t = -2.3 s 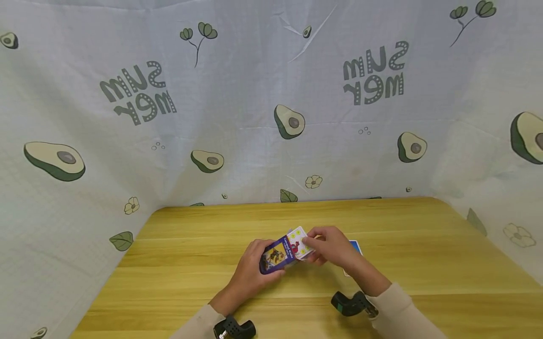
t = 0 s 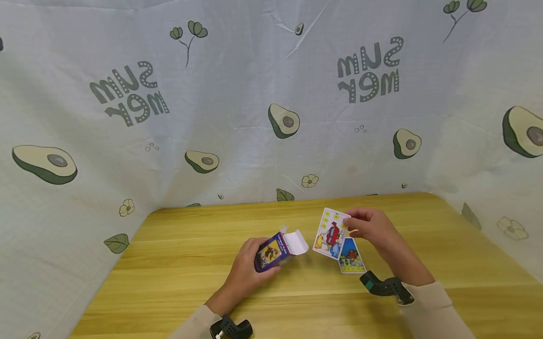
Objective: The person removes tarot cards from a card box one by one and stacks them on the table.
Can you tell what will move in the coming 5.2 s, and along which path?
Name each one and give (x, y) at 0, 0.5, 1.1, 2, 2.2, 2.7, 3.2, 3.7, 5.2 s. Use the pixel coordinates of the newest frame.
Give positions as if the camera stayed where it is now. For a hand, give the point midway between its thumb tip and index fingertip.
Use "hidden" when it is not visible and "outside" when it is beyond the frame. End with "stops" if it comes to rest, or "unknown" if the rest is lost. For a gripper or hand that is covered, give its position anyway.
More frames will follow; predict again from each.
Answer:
tarot card with red-robed figure and yellow coins: (332, 234) (340, 237) (347, 237) (349, 229) (350, 230) (347, 238) (343, 244) stops
right hand: (353, 219) (358, 222) (364, 222) (366, 224) (366, 226) (365, 232) (366, 236) (365, 235) (364, 240)

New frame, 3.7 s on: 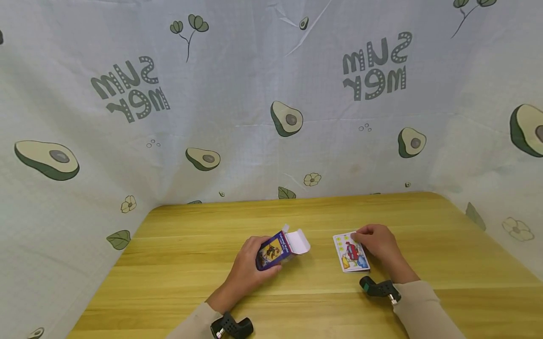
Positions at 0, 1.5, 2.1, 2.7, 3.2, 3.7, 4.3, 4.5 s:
right hand: (368, 237) (368, 242) (367, 242) (368, 237) (361, 228) (347, 223) (324, 226) (318, 231)

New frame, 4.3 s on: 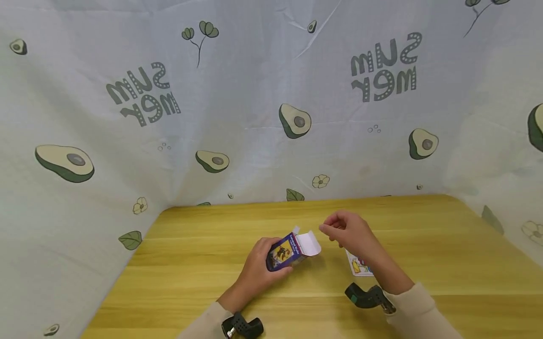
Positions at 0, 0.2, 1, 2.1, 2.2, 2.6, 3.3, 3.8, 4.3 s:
right hand: (334, 228) (327, 232) (314, 248) (318, 254) (318, 253) (319, 251) (328, 244) (334, 239) (338, 235)

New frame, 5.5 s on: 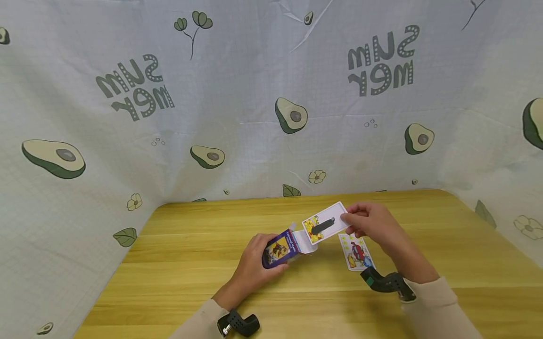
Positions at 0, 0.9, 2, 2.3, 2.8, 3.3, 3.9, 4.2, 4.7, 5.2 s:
tarot card with black-cloaked figure: (327, 223) (336, 216) (355, 227) (357, 228) (358, 230) (356, 231) (360, 236) (361, 241) (359, 245) (359, 248)
right hand: (354, 217) (364, 214) (370, 213) (373, 214) (376, 218) (375, 219) (379, 223) (379, 229) (378, 234) (377, 237)

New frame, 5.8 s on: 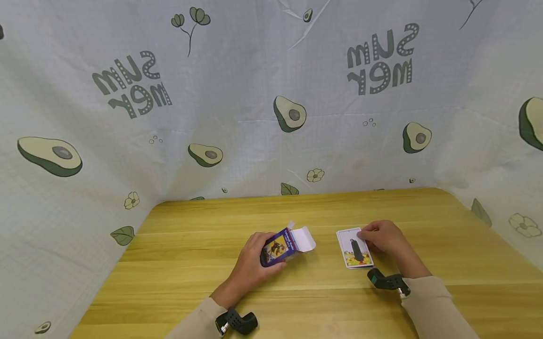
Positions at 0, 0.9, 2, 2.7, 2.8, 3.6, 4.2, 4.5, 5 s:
right hand: (374, 238) (373, 239) (371, 242) (373, 242) (374, 243) (374, 245) (371, 237) (362, 231) (349, 228)

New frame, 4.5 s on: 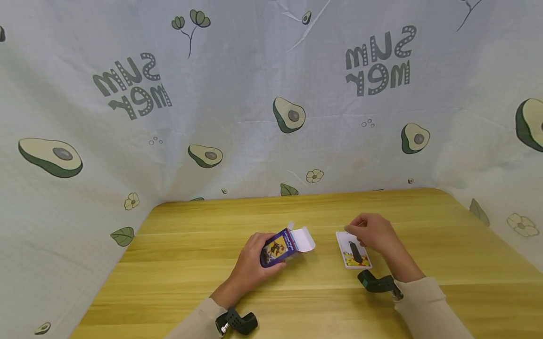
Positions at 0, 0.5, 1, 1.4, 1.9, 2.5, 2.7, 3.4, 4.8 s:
right hand: (361, 231) (348, 228) (333, 228) (322, 232) (313, 239) (310, 245) (310, 246) (311, 246) (324, 237)

